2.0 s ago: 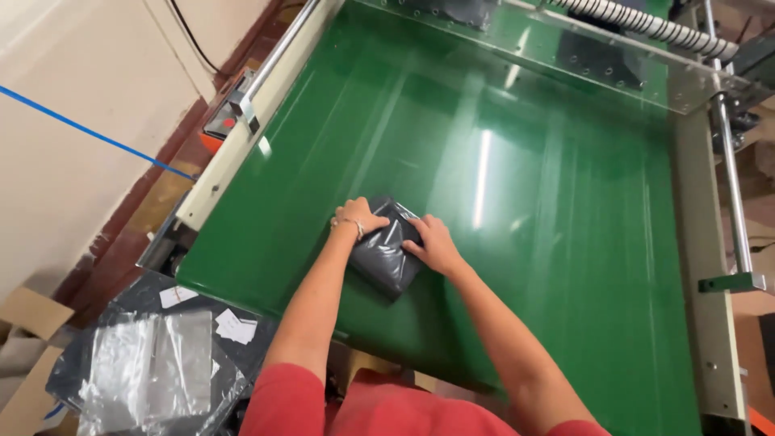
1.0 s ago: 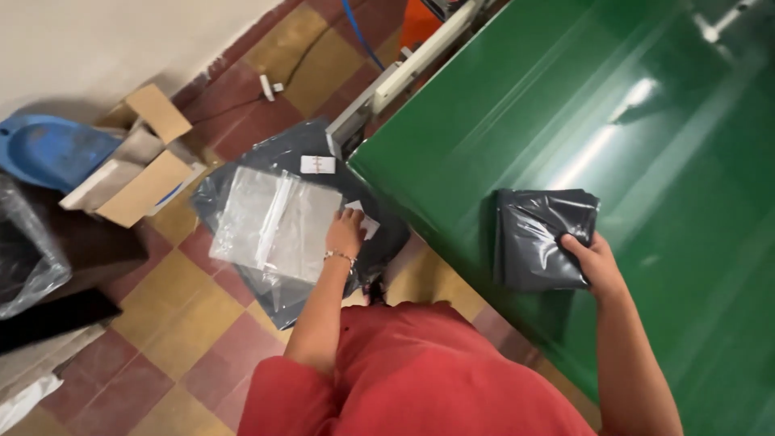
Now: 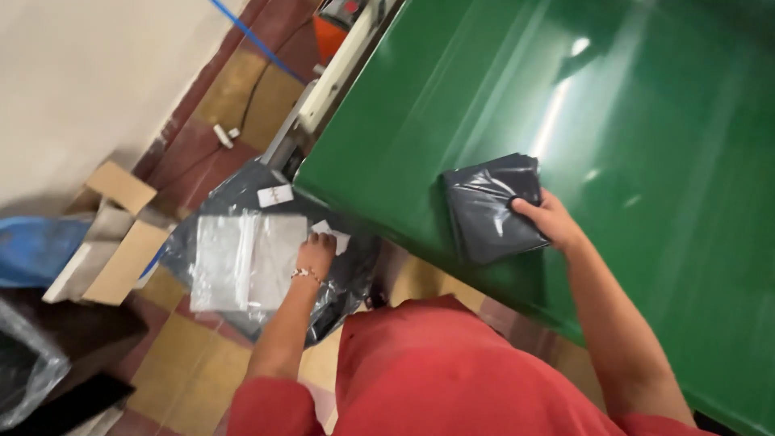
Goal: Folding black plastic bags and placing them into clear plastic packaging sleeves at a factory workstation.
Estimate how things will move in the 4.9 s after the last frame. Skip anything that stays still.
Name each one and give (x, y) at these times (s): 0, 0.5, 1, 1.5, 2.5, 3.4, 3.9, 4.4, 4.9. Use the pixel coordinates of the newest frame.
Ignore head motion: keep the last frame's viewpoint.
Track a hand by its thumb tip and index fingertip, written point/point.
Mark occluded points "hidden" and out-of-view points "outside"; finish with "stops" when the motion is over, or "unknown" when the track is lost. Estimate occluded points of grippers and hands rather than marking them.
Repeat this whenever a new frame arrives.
folded black bag bundle: (494, 208) (494, 214) (536, 229) (505, 241) (529, 265) (707, 320) (640, 290) (633, 275) (692, 281)
white paper label: (325, 233) (330, 209) (544, 225) (517, 238) (543, 266) (699, 324) (645, 292) (641, 268) (702, 294)
clear plastic sleeve: (248, 262) (248, 262) (248, 262) (248, 262) (215, 231) (583, 215) (601, 212) (633, 198) (680, 238)
left hand: (329, 244)/(329, 242) (314, 227)/(311, 231) (507, 242)/(509, 238) (452, 247)/(449, 254) (241, 217)/(242, 222) (566, 229)/(558, 226) (591, 233)/(589, 230) (590, 235)/(586, 235) (621, 270)/(619, 265)
right hand: (509, 199)/(516, 198) (505, 207)/(510, 208) (513, 232)/(517, 230) (509, 233)/(519, 229) (535, 261)/(539, 249) (619, 302)/(622, 303) (578, 276)/(587, 274) (579, 255)/(588, 242) (608, 293)/(626, 268)

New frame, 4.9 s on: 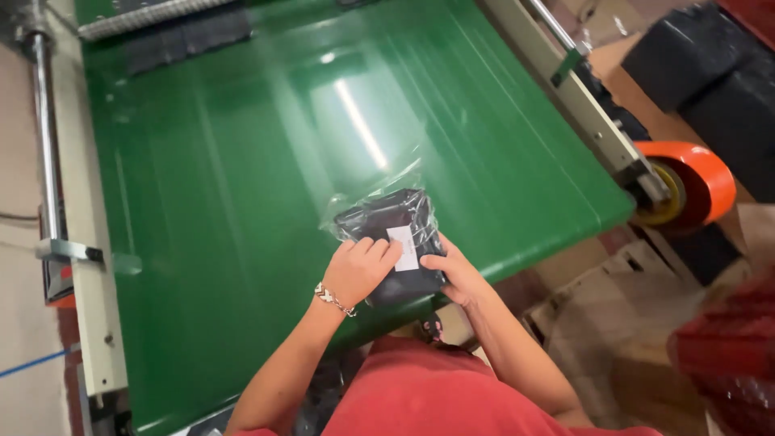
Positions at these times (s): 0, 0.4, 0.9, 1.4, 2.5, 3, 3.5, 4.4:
folded black bag bundle: (390, 247) (422, 294) (532, 348) outside outside outside outside hidden
white paper label: (402, 248) (445, 290) (548, 326) outside outside outside outside hidden
clear plastic sleeve: (379, 212) (421, 247) (478, 303) (666, 402) outside outside outside hidden
stack of black plastic bags: (188, 36) (188, 36) (188, 36) (188, 36) (188, 36) (188, 36) (188, 36) (232, 262)
left hand: (392, 251)/(392, 246) (399, 288)/(405, 282) (522, 356)/(529, 352) outside outside/(556, 432) outside/(568, 431) (447, 378)/(439, 358) (360, 342)/(320, 300)
right hand: (414, 263)/(415, 230) (453, 289)/(459, 269) (526, 345)/(506, 341) (599, 428)/(595, 411) outside outside unknown

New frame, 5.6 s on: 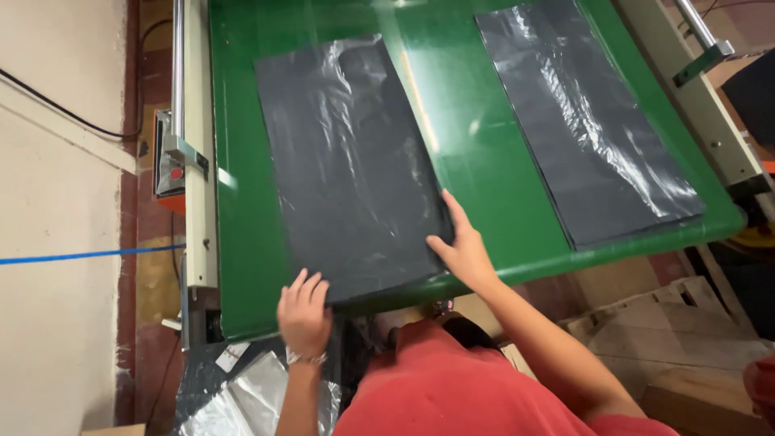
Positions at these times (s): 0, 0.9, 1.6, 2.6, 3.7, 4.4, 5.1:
stack of black plastic bags: (354, 172) (393, 175) (387, 177) (385, 204) (403, 206) (408, 219) (323, 232)
stack of black plastic bags: (584, 125) (584, 125) (584, 125) (584, 125) (584, 125) (584, 125) (564, 121)
left hand: (326, 300)/(327, 281) (317, 126)/(309, 125) (345, 121)/(366, 133) (325, 198)/(306, 179) (368, 251)/(366, 253) (378, 213)/(367, 226) (437, 178)/(426, 159)
right hand: (430, 241)/(444, 192) (426, 97)/(436, 96) (402, 103)/(400, 93) (445, 208)/(436, 192) (386, 260)/(375, 225) (433, 223)/(430, 229) (656, 184)/(699, 182)

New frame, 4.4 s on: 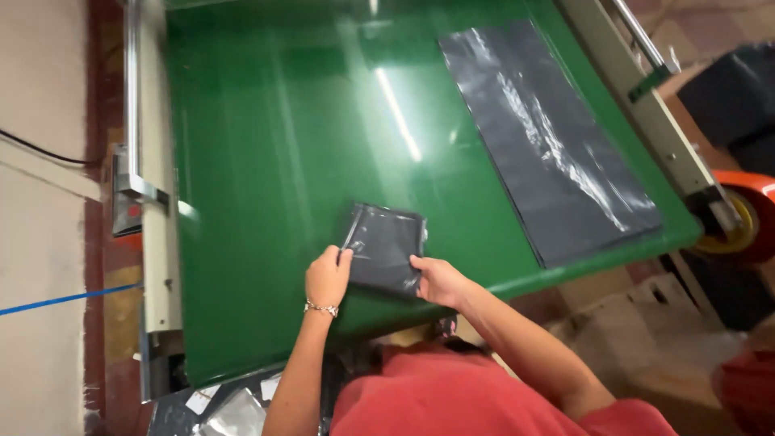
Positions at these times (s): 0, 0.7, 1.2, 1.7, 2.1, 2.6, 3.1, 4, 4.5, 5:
stack of black plastic bags: (384, 249) (315, 258) stops
stack of black plastic bags: (547, 143) (529, 147) (538, 150) (552, 131) (517, 169) (482, 169) (491, 164) (505, 178) (496, 186) (511, 214)
left hand: (350, 251)/(340, 264) (407, 215)/(394, 198) (575, 267)/(571, 215) (544, 230)/(540, 225) (484, 160)/(480, 168) (445, 140)/(432, 144) (525, 152)/(529, 132) (469, 148)/(459, 129) (506, 201)/(487, 160) (523, 250)/(516, 253)
right hand: (407, 259)/(404, 265) (623, 208)/(664, 205) (620, 207)/(636, 204) (702, 183)/(654, 165) (604, 158)/(614, 147) (533, 107)/(541, 103) (517, 118)/(526, 98) (557, 191)/(558, 162) (530, 174)/(550, 142) (522, 263)/(509, 257)

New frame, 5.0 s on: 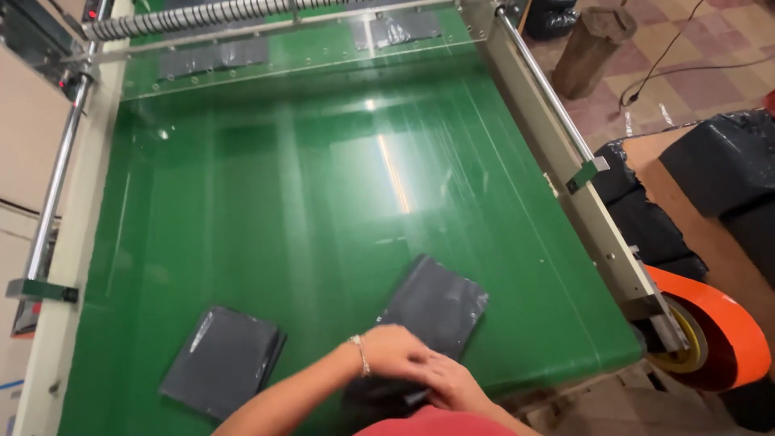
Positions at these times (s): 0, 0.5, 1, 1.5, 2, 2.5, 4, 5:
stack of black plastic bags: (224, 362) (224, 362) (224, 362) (224, 362) (259, 357) (245, 380) (271, 378) (261, 386)
stack of black plastic bags: (430, 315) (436, 315) (445, 313) (278, 363) (242, 360) (219, 392) (253, 388) (238, 399)
clear plastic sleeve: hidden hidden outside outside outside outside (34, 402) (108, 380)
left hand: (425, 367)/(423, 367) (392, 301)/(389, 310) (425, 302)/(405, 287) (254, 337)/(237, 328) (234, 327)/(207, 326) (174, 420)/(141, 416) (108, 425)/(108, 431) outside/(70, 416)
right hand: (421, 384)/(411, 375) (465, 327)/(460, 331) (462, 331)/(471, 312) (303, 356)/(302, 314) (251, 357)/(246, 319) (252, 366)/(243, 349) (252, 400)/(280, 361) (229, 417)/(262, 380)

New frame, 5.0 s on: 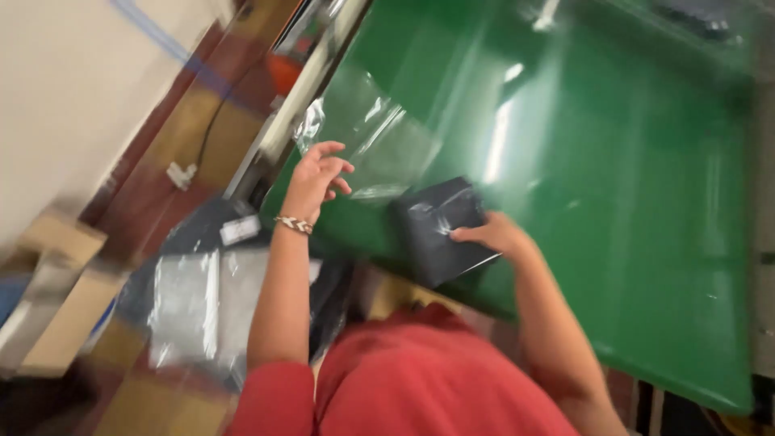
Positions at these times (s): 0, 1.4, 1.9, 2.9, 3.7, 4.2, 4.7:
stack of black plastic bags: (446, 234) (477, 256) (487, 256) (472, 262) (470, 265) (528, 271) (535, 281)
stack of black plastic bags: (448, 230) (486, 252) (491, 251) (484, 256) (491, 261) (554, 267) (558, 277)
clear plastic sleeve: (369, 136) (369, 136) (369, 136) (369, 136) (376, 135) (493, 160) (529, 168)
white paper label: hidden (303, 268) (296, 264) (494, 263) (502, 260) (569, 268) (573, 277)
left hand: (337, 165)/(335, 150) (309, 269)/(280, 257) (295, 264)/(284, 259) (499, 251)/(490, 245) (392, 176)/(384, 169) (480, 206)/(474, 201) (507, 215)/(501, 216)
right hand: (449, 238)/(464, 230) (485, 261)/(497, 250) (491, 260)/(504, 250) (498, 245)/(505, 235) (503, 264)/(503, 248) (564, 268)/(564, 254) (570, 280)/(571, 275)

